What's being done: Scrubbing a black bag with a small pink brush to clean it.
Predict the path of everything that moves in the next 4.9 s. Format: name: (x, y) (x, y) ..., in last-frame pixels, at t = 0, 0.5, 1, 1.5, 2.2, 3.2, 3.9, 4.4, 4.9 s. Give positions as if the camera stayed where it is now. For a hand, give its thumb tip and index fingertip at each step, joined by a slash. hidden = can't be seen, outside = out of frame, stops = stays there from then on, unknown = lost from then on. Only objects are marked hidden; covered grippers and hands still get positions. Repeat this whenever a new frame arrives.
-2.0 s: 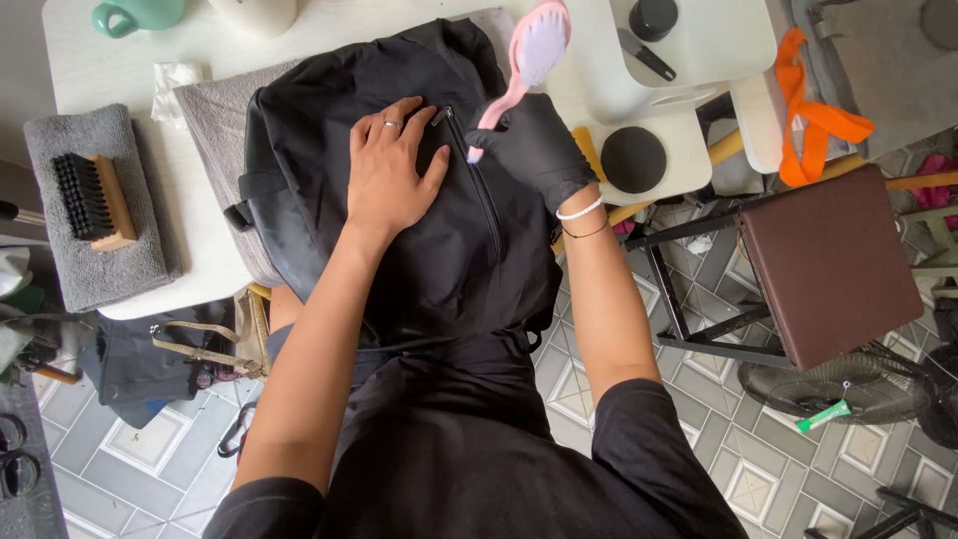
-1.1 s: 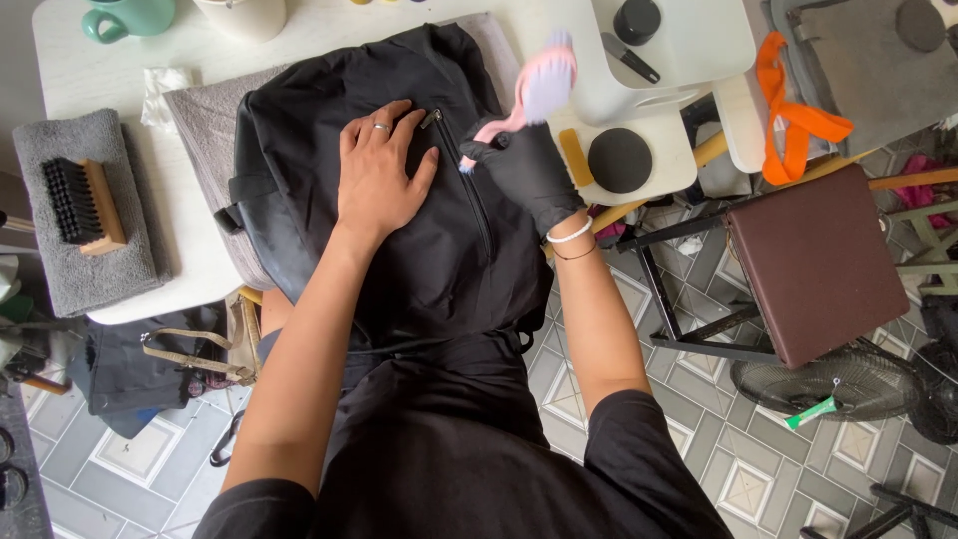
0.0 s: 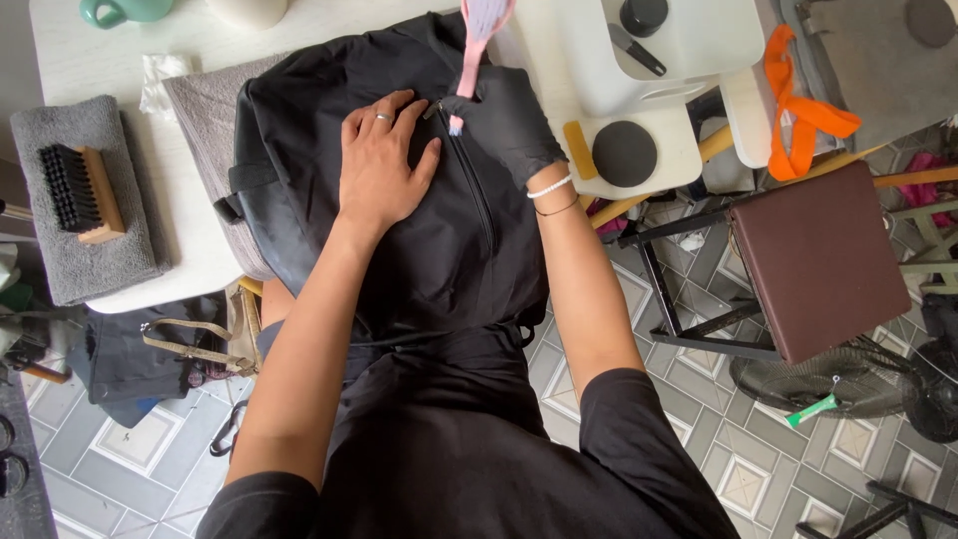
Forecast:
pink double-ended brush: (474, 51) (457, 38) (471, 49) (457, 48) (479, 54) (468, 70) (485, 82) (521, 107) (538, 139)
right hand: (448, 98)/(454, 122) (449, 96)/(462, 108) (446, 92)/(454, 116) (444, 98)/(457, 123) (454, 99)/(465, 123) (463, 112)/(467, 139) (465, 131)/(468, 156) (476, 147)/(483, 151) (489, 175)/(497, 185)

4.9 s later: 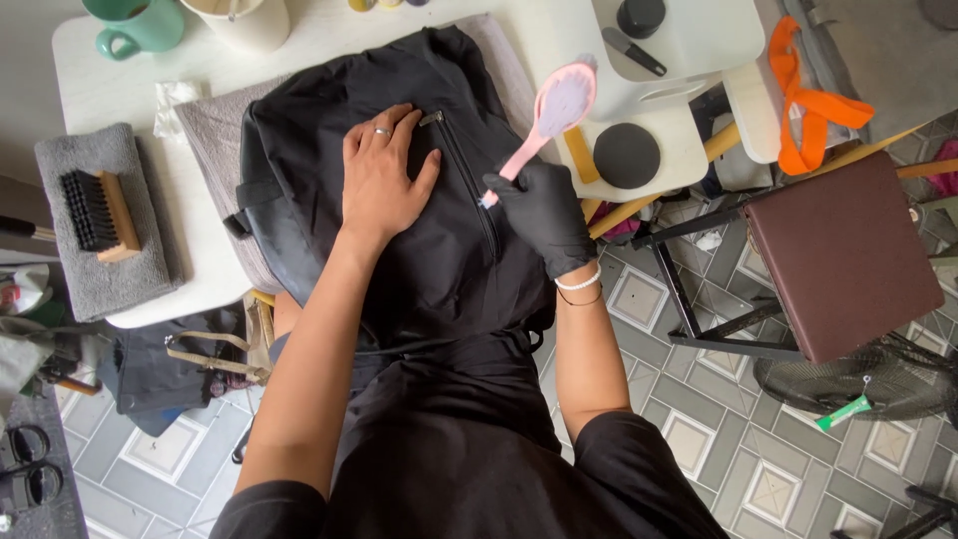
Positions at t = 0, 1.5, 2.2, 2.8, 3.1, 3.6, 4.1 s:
black fabric bag: (400, 190) (419, 194) (540, 286) (489, 410) (465, 402) (424, 244) (419, 200)
pink double-ended brush: (534, 141) (657, 319) (795, 335) (777, 320) (556, 185) (895, 263) (643, 195)
left hand: (436, 152)/(419, 113) (511, 192)/(520, 147) (531, 286)/(438, 273) (480, 498)/(454, 462) (472, 504)/(428, 467) (134, 299)/(105, 282) (296, 221)/(295, 231)
right hand: (487, 179)/(496, 189) (582, 271)/(567, 269) (733, 295)/(715, 285) (672, 279)/(654, 281) (476, 239)/(453, 253) (833, 187)/(794, 166) (493, 170)/(500, 152)

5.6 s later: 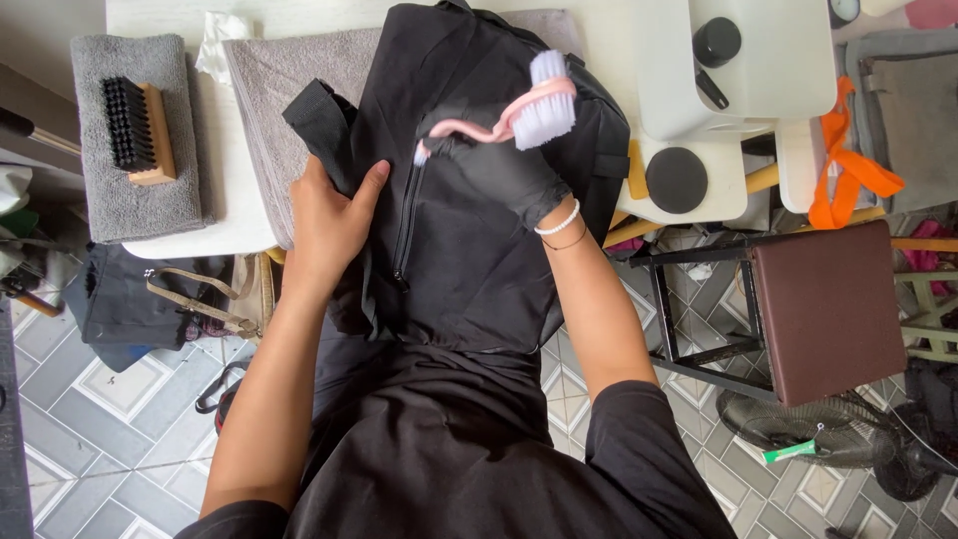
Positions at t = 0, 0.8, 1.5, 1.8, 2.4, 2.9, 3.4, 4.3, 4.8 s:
right hand: (434, 128)/(436, 136) (436, 131)/(433, 150) (475, 116)/(448, 97) (475, 95)/(456, 71) (476, 91)/(470, 65) (464, 97)/(466, 75) (445, 113)/(453, 98) (435, 110)/(439, 139) (405, 131)/(418, 137)

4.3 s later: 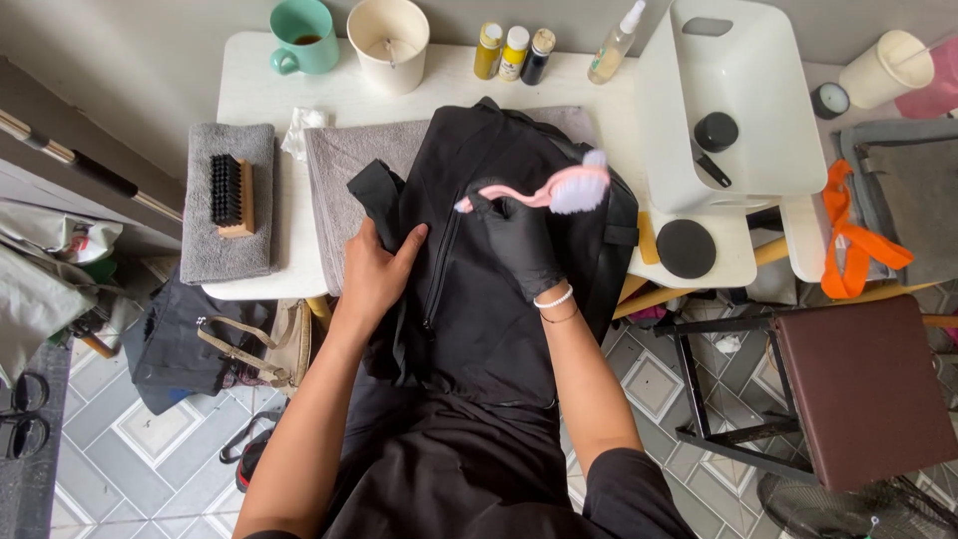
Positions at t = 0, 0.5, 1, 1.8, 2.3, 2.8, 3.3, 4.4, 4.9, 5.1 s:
black fabric bag: (498, 258) (499, 259) (498, 254) (498, 254) (498, 260) (498, 263) (497, 268) (493, 269) stops
pink double-ended brush: (530, 199) (519, 202) (511, 182) (520, 204) (520, 201) (525, 201) (523, 206) (505, 196) (501, 210) (500, 196)
right hand: (468, 182)/(470, 205) (441, 199)/(452, 204) (443, 206)/(463, 214) (463, 189)/(468, 191) (460, 198)/(465, 216) (453, 214)/(458, 224) (457, 210)/(465, 218) (449, 210)/(461, 229) (469, 207)/(482, 223) (466, 204)/(487, 197)

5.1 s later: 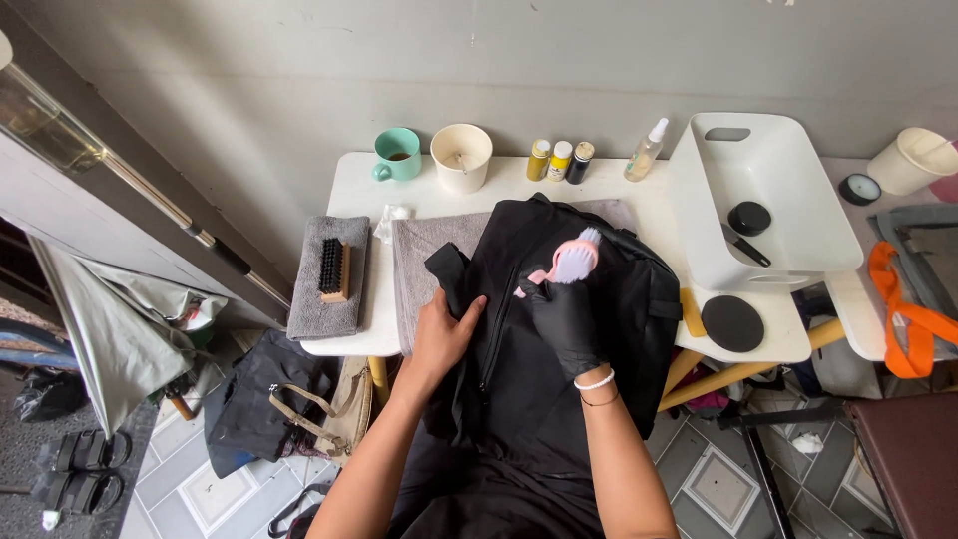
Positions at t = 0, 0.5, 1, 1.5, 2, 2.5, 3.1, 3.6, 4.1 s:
pink double-ended brush: (552, 274) (544, 279) (534, 259) (527, 330) (536, 281) (516, 286) (531, 321) (535, 288) (537, 259)
right hand: (522, 281)/(541, 275) (516, 281)/(527, 302) (513, 274)/(524, 278) (507, 317)/(538, 332) (496, 294)/(509, 287) (501, 294)/(512, 281) (509, 303)/(523, 318) (507, 277)/(515, 293) (516, 260)/(521, 277)

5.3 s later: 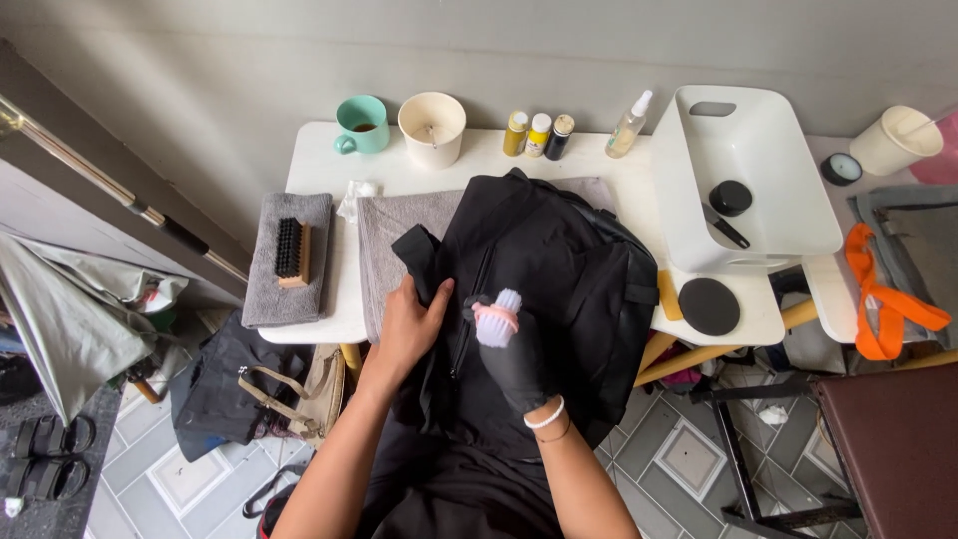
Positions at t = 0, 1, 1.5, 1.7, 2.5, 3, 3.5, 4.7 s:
pink double-ended brush: (493, 316) (510, 306) (506, 315) (510, 285) (519, 269) (509, 334) (511, 275) (510, 323)
right hand: (488, 313)/(495, 304) (542, 330)/(548, 317) (524, 340)/(529, 328) (520, 307)/(526, 305) (524, 291)/(532, 306) (518, 355)/(526, 362) (515, 301)/(526, 304) (523, 362)/(513, 329)

